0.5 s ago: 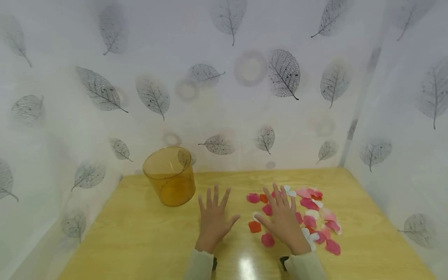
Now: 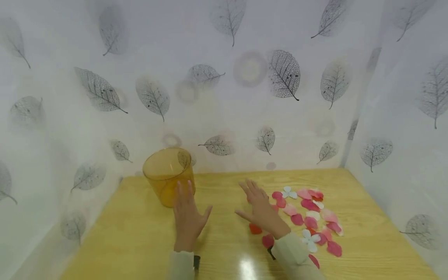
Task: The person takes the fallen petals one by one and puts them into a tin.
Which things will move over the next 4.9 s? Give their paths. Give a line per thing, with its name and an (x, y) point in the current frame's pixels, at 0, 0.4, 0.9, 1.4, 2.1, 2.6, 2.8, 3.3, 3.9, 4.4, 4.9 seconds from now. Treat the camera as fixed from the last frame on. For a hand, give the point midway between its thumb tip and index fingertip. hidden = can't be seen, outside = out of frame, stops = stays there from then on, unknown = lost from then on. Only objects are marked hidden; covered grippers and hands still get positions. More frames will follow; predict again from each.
translucent orange container: (169, 177) (169, 177) (170, 177) (175, 183) (185, 200) stops
left hand: (200, 195) (168, 187) (158, 182) (161, 190) (163, 207) (163, 209) (172, 204) (208, 206) (196, 213) (194, 217) (193, 218)
right hand: (237, 197) (209, 183) (188, 176) (193, 183) (203, 204) (215, 212) (229, 209) (259, 210) (255, 218) (257, 218) (255, 211)

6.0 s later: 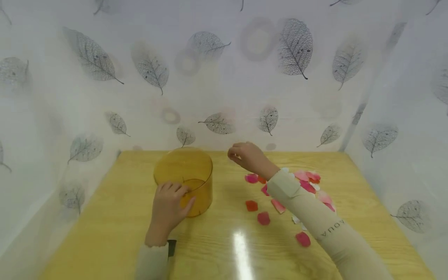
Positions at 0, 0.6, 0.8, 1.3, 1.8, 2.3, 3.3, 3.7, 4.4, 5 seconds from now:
white petal: (232, 189) (198, 186) (200, 191) (204, 201) stops
red-orange petal: (251, 205) (251, 205) (251, 205) (251, 205) (251, 205) (251, 205) (252, 205) (251, 202) (249, 199) (245, 185)
right hand: (228, 159) (194, 166) (198, 166) (221, 163) (239, 172) (250, 204) (253, 209) (252, 205) (250, 202) (245, 191)

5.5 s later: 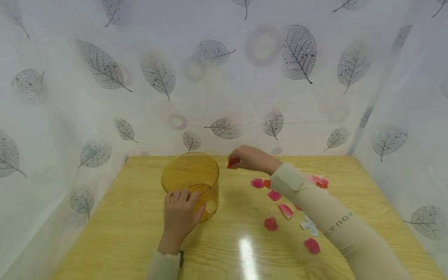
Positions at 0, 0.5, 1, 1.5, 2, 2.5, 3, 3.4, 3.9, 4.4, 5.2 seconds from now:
red-orange petal: (232, 163) (204, 173) hidden hidden hidden hidden hidden (210, 212) stops
deep pink petal: (271, 224) (271, 224) (271, 224) (271, 224) (269, 222) (269, 221) (268, 222) (267, 220) (266, 214) (256, 179) (199, 166)
right hand: (231, 170) (202, 175) (228, 177) (267, 219) (269, 222) (268, 223) (268, 222) (267, 221) (264, 215) (255, 184) (198, 170)

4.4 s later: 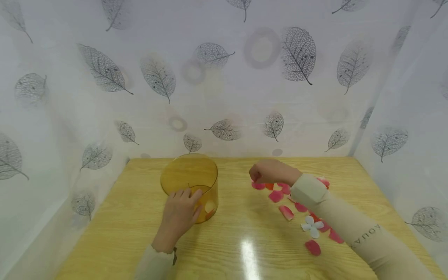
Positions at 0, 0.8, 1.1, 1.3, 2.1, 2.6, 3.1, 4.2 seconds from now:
deep pink petal: (257, 180) (200, 168) (193, 181) hidden hidden hidden (185, 200) hidden
left hand: (200, 203) (200, 203) (200, 203) (200, 203) (200, 203) (201, 202) (187, 202) (194, 202)
right hand: (255, 185) (198, 172) (200, 174) (208, 169) (256, 177) (264, 184) (257, 184) (262, 183)

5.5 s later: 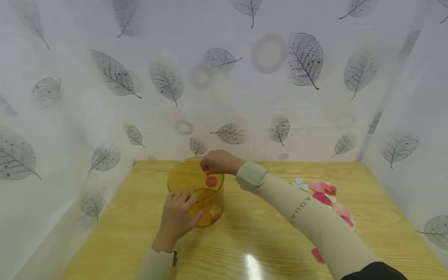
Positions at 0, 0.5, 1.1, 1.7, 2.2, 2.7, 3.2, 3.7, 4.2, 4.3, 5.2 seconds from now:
deep pink petal: (211, 181) (208, 216) hidden hidden hidden hidden hidden hidden hidden hidden hidden
deep pink petal: (282, 200) (282, 200) (282, 200) (282, 200) (284, 200) (281, 196) (246, 164) (214, 171) (216, 212) stops
left hand: (199, 206) (202, 205) (206, 202) stops
right hand: (206, 174) (237, 167) (272, 190) (279, 201) (279, 196) (275, 190) (243, 165) (210, 169) (212, 168) (220, 166) (283, 194)

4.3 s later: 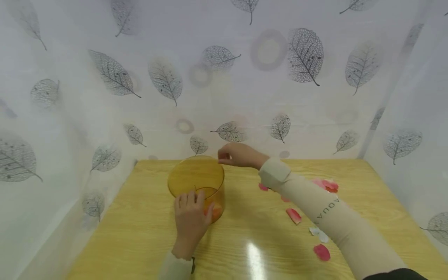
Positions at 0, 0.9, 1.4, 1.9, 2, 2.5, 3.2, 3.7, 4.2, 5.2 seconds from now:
rose pink petal: (286, 198) (286, 197) (288, 196) (264, 163) (254, 157) (214, 163) (205, 165) (206, 180) (206, 194) (206, 194)
right hand: (220, 165) (284, 193) (288, 193) (264, 164) (253, 158) (215, 164) (205, 170) (242, 162) (268, 179) (276, 188)

